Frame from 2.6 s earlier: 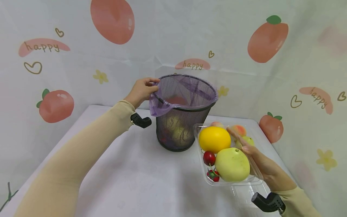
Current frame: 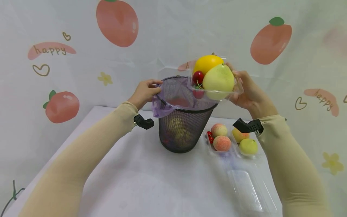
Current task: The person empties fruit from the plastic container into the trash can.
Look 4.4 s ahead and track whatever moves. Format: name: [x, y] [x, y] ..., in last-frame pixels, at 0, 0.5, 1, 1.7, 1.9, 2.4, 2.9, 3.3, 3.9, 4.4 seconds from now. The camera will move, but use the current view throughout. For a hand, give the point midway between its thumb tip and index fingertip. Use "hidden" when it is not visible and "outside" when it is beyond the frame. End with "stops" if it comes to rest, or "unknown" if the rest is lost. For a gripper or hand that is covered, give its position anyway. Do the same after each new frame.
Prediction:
clear plastic container: [215, 80] [213, 77] [208, 79] [203, 81] [201, 81] [201, 81] [201, 82] [201, 82] [200, 82] [203, 80]
yellow lemon: [209, 66] [209, 65] [206, 67] [203, 71] [201, 73] [200, 72] [199, 72] [199, 72] [197, 74] [187, 102]
pale green pear: [219, 81] [217, 80] [210, 83] [203, 88] [201, 90] [200, 90] [200, 92] [201, 92] [198, 94] hidden
red cherry: [198, 77] [198, 76] [194, 81] [190, 87] [189, 89] [188, 89] [188, 90] [187, 96] [184, 105] hidden
small red fruit with green top: [198, 92] [197, 90] [195, 93] [193, 97] [192, 99] [192, 100] hidden hidden hidden [201, 96]
right hand: [227, 66] [226, 63] [222, 64] [216, 66] [214, 67] [211, 66] stops

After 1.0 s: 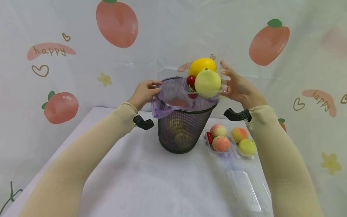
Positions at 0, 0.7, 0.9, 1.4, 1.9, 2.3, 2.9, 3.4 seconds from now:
clear plastic container: [205, 79] [200, 81] [199, 81] [198, 81] [198, 82] [198, 82] [197, 82] [200, 80]
yellow lemon: [203, 68] [200, 72] [198, 73] [197, 72] [196, 72] [196, 72] [194, 74] [184, 102]
pale green pear: [208, 83] [200, 88] [199, 91] [197, 90] [198, 91] [198, 92] [196, 94] hidden
red cherry: [191, 81] [187, 87] [186, 89] [185, 89] [186, 90] [184, 96] [181, 105] hidden
small red fruit with green top: [192, 93] [191, 97] [190, 99] [190, 99] hidden hidden hidden [198, 96]
right hand: [219, 64] [213, 67] [211, 68] [208, 66] stops

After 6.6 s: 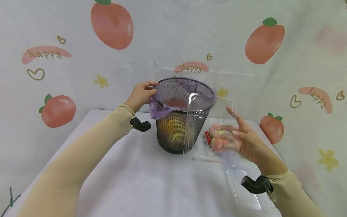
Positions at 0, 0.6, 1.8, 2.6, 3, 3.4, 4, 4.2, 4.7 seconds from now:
clear plastic container: [211, 128] [209, 158] [195, 190] stops
right hand: [228, 119] [222, 146] [205, 170] [205, 175] [206, 176] [205, 178] [205, 178] [206, 176] [210, 169]

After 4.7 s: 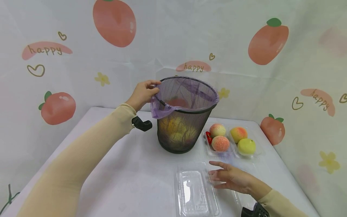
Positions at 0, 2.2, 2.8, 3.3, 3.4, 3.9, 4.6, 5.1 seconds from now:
clear plastic container: [245, 144] [245, 144] [245, 144] [245, 144] [245, 144] [246, 143] [247, 140] [255, 130]
yellow-red peach: [239, 134] [239, 134] [239, 134] [239, 135] [239, 135] [241, 135] [242, 133] [252, 124]
yellow-green pear: [246, 146] [246, 146] [246, 146] [247, 148] [247, 148] [249, 146] [247, 143] [255, 133]
right hand: [211, 170] [257, 141] [255, 147] [255, 148] [256, 148] [262, 146] [263, 142] [273, 134]

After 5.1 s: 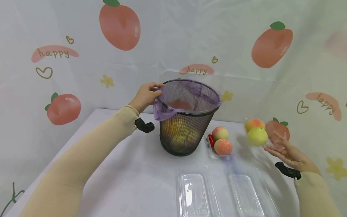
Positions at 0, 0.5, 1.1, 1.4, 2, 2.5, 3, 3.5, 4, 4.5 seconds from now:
clear plastic container: [258, 133] [260, 118] [255, 93] [246, 83] [220, 79] [210, 80] [207, 80] [204, 80] stops
yellow-red peach: [255, 127] [257, 111] [251, 86] [241, 75] [215, 71] [206, 69] [204, 71] stops
yellow-green pear: [258, 136] [259, 120] [252, 96] [242, 86] [213, 86] [203, 88] [202, 91] stops
right hand: [276, 137] [278, 123] [274, 98] [265, 87] [235, 79] [224, 78] [219, 80] [217, 79] stops

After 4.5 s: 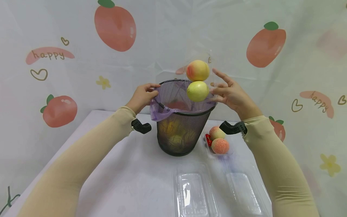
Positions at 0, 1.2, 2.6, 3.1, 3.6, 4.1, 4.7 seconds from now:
clear plastic container: [200, 80] [198, 80] [217, 77] [238, 78] [255, 94] [261, 120] [252, 148]
yellow-red peach: [197, 71] [194, 78] hidden hidden hidden hidden hidden
yellow-green pear: [198, 91] [187, 99] hidden hidden hidden hidden hidden
right hand: [211, 79] [208, 80] [232, 76] [254, 81] [270, 96] [275, 122] [273, 146]

